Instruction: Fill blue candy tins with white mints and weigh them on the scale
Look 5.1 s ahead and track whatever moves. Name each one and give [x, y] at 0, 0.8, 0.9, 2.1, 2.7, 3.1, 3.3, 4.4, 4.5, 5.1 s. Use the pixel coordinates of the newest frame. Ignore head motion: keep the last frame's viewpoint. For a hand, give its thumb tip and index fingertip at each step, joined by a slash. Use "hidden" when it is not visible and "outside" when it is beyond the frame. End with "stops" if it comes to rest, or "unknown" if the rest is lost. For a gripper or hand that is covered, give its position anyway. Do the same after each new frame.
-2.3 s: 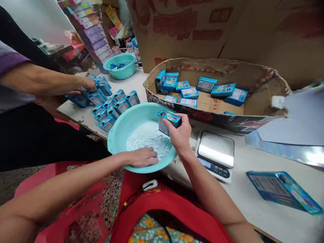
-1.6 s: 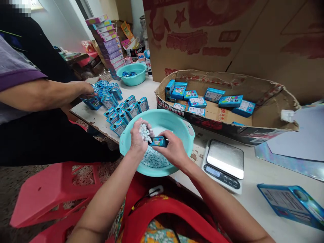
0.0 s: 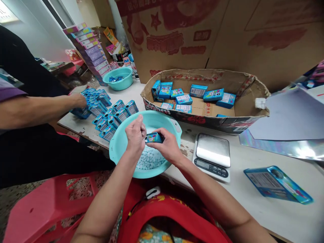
blue candy tin: [153, 138] [216, 142] [218, 143] [218, 144] [218, 144] [218, 144] [218, 144] [210, 143] [188, 140] [155, 140]
left hand: [142, 116]/[141, 129] [147, 154]/[146, 148] [148, 155]/[146, 149] [160, 142]/[156, 141] [212, 136]/[209, 129] [217, 137]/[211, 127] [164, 133]/[161, 134] [140, 134]/[142, 138] [138, 131]/[141, 134] [135, 115]/[137, 125]
right hand: [149, 145]/[153, 136] [218, 145]/[225, 138] [219, 146]/[226, 139] [249, 171]/[250, 167] [242, 166]/[242, 163] [236, 166]/[235, 162] [233, 168]/[233, 164] [204, 145]/[216, 135] [184, 146]/[193, 133] [148, 146]/[154, 136]

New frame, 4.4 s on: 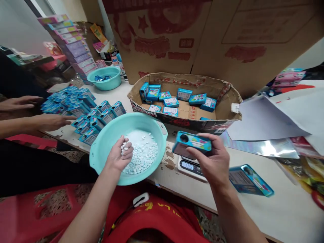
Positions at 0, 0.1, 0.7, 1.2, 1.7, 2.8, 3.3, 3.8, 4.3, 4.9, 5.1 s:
blue candy tin: [191, 144] [171, 142] [139, 142] [143, 142] [204, 147] [204, 147] [204, 147] [204, 147] [204, 149] [202, 146] [186, 141]
left hand: [125, 137]/[127, 141] [123, 133]/[125, 137] [116, 117]/[119, 128] [118, 111]/[121, 126] [137, 154]/[134, 151] [156, 140]/[152, 136] [157, 139]/[154, 137] [138, 169]/[140, 170] [135, 156]/[137, 154] [131, 169]/[133, 167] [129, 152]/[130, 151]
right hand: [186, 147]/[196, 137] [167, 148]/[176, 135] [132, 149]/[138, 139] [136, 149]/[145, 138] [201, 149]/[210, 142] [271, 201]/[296, 206] [250, 194]/[268, 197] [209, 150]/[224, 141] [202, 151]/[209, 146] [201, 148]/[208, 144] [183, 146]/[192, 135]

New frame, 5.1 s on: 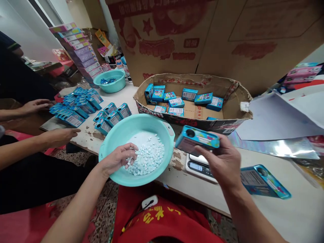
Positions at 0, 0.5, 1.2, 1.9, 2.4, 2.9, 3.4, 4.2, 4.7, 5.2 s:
blue candy tin: [196, 141] [141, 145] [143, 141] [166, 132] [219, 145] [222, 146] [222, 146] [125, 101] [118, 107] [118, 107]
blue candy tin: [264, 182] [264, 182] [264, 182] [264, 182] [264, 182] [264, 182] [264, 182] hidden hidden [160, 138]
left hand: [137, 152]/[139, 151] [127, 122]/[123, 131] [122, 122]/[124, 122] [163, 142]/[168, 126] [213, 149]/[217, 136] [187, 136]/[185, 130] [207, 139]/[207, 129] [131, 101]/[121, 90] [122, 116]/[121, 114] [155, 169]/[152, 171]
right hand: [194, 146]/[202, 135] [139, 151]/[144, 143] [140, 148]/[146, 140] [175, 147]/[185, 125] [290, 197]/[313, 194] [299, 211]/[307, 202] [296, 213]/[301, 202] unknown

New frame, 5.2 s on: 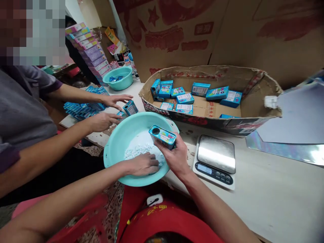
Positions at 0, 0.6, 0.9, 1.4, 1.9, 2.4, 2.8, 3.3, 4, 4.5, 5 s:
blue candy tin: [163, 137] [152, 142] [143, 149] [143, 149] [210, 151] [224, 148] stops
blue candy tin: [167, 106] [167, 106] [167, 106] [167, 106] [167, 106] [167, 106] [163, 108] [172, 135] [187, 148] [172, 141] [174, 134]
large teal plastic basin of mints: [141, 148] [141, 148] [141, 148] [141, 148] [141, 148] [141, 148] [141, 148] [141, 148] [141, 148] [137, 154] [143, 147]
left hand: [158, 168]/[156, 170] [127, 134]/[127, 138] [118, 125]/[119, 133] [120, 124]/[125, 135] [139, 154]/[136, 152] [174, 100]/[173, 95] [171, 109]/[170, 100] [181, 137]/[180, 116] [134, 145]/[134, 140] unknown
right hand: [156, 141]/[162, 135] [149, 149]/[153, 141] [141, 155]/[141, 147] [141, 156]/[141, 147] [201, 156]/[208, 144] [243, 157]/[261, 147] [279, 174]/[287, 173] [209, 190]/[213, 170] [186, 147]/[185, 141] [168, 142]/[169, 136] [172, 135]/[173, 128]

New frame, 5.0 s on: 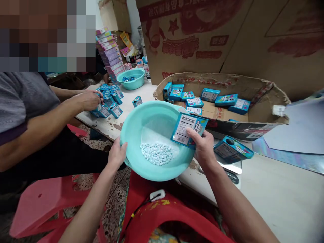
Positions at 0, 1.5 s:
blue candy tin: [189, 130] [194, 139]
left hand: [127, 142]/[123, 136] [152, 132]/[154, 134]
right hand: [189, 130]/[188, 125] [192, 137]/[193, 138]

